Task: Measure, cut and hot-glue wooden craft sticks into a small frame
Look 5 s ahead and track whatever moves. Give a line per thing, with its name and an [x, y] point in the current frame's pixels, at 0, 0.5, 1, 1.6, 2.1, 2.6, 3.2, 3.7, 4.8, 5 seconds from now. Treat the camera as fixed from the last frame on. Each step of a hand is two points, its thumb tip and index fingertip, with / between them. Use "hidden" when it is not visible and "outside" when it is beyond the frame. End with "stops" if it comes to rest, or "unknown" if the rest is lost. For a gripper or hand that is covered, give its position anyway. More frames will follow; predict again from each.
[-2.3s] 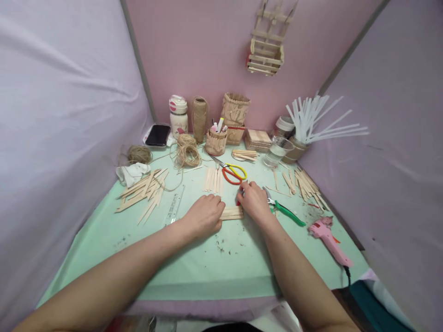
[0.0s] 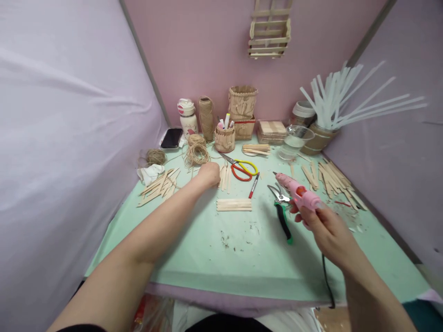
pink hot glue gun: [302, 195] [347, 179] [242, 186] [243, 188] [252, 194] [290, 201] [343, 211] [348, 232] [356, 242] [356, 242]
stack of long craft sticks: [234, 205] [234, 205] [234, 205] [234, 205] [234, 205] [234, 205] [234, 205] [235, 210] [222, 206] [220, 208]
short cut craft stick: hidden [213, 177] [210, 182] [212, 186] [211, 188] [211, 200] [211, 205] hidden hidden [211, 197]
left hand: [222, 179]/[217, 174] [212, 174]/[213, 175] [211, 190]/[211, 191] [214, 193]/[215, 194] [213, 194]/[215, 194] [210, 201]/[212, 199] [210, 201]/[211, 201] [226, 215]/[231, 204] [214, 224]/[217, 200] [216, 221]/[215, 199]
right hand: [302, 206]/[294, 209] [333, 188]/[315, 191] [241, 192]/[239, 199] [240, 194]/[239, 201] [253, 199]/[249, 204] unknown

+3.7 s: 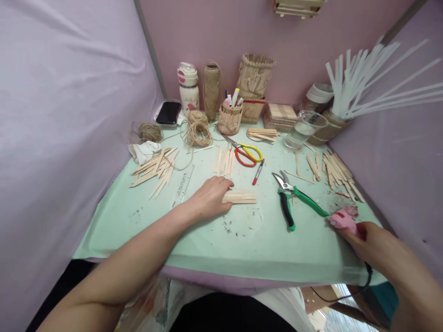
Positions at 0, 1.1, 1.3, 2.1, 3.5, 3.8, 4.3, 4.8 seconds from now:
pink hot glue gun: [345, 221] [351, 232] stops
stack of long craft sticks: [239, 196] [227, 191] [224, 193] [223, 187] [228, 186] [228, 190] stops
short cut craft stick: hidden [232, 166] [232, 166] [232, 166] [232, 166] [232, 166] [233, 168] [239, 178]
left hand: [228, 200]/[233, 190] [215, 209]/[218, 185] [217, 206]/[216, 184] [217, 195]/[218, 191] [210, 196]/[218, 195] [211, 195]/[215, 200] [208, 197]/[214, 203] unknown
right hand: [331, 221]/[358, 240] [243, 193]/[240, 194] [240, 198]/[234, 196] [239, 198]/[232, 194] [237, 191]/[236, 185] [238, 174]/[243, 174] [246, 182]/[244, 187] [255, 184]/[238, 179]

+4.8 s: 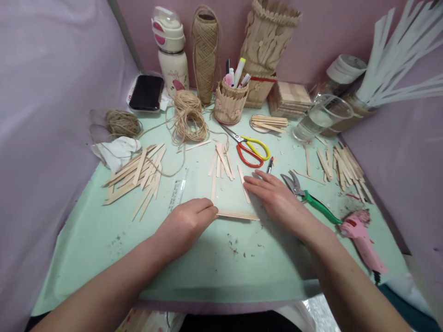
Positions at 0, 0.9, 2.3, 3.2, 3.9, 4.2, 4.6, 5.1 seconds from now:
short cut craft stick: [244, 184] [242, 193] stops
right hand: [264, 192]/[243, 185] [246, 200]/[237, 195] [256, 210]/[250, 206] stops

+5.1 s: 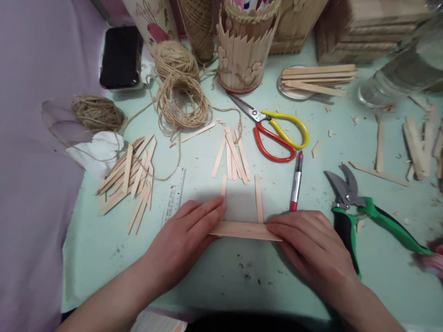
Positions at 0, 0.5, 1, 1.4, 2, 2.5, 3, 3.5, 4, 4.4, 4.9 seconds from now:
left hand: [215, 228]/[226, 209] [216, 228]/[224, 213] [217, 231]/[224, 215] [209, 230]/[221, 227] stops
right hand: [279, 231]/[269, 229] [280, 232]/[269, 230] [280, 232]/[269, 229] [281, 231]/[269, 229] [265, 229]/[259, 207] [262, 231]/[258, 208] [271, 230]/[268, 223] [265, 229]/[263, 209] [264, 231]/[262, 212] stops

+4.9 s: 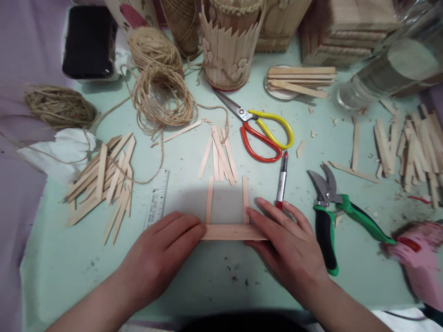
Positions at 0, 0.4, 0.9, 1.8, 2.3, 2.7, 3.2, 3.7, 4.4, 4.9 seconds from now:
left hand: [192, 236]/[207, 231] [191, 236]/[207, 230] [193, 236]/[208, 231] [192, 235]/[207, 232] [193, 234]/[206, 231] [198, 229]/[210, 212] [195, 225]/[211, 208] stops
right hand: [249, 234]/[247, 214] [261, 233]/[259, 226] [268, 230]/[257, 231] [268, 230]/[257, 230] [266, 229]/[257, 230] [267, 229]/[257, 229] stops

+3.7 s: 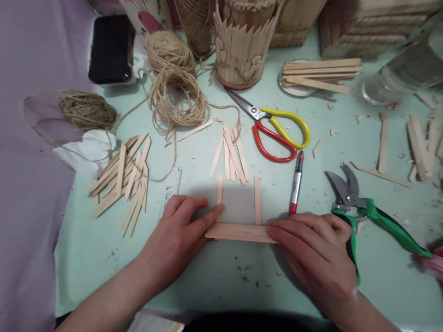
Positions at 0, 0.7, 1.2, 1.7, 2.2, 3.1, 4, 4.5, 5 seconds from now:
left hand: [207, 223]/[223, 206] [205, 221]/[222, 206] [206, 221]/[223, 207] [205, 221]/[222, 206] [207, 222]/[220, 207] [210, 224]/[221, 207] [218, 242]/[219, 221] [206, 237]/[217, 236] [204, 237]/[219, 237]

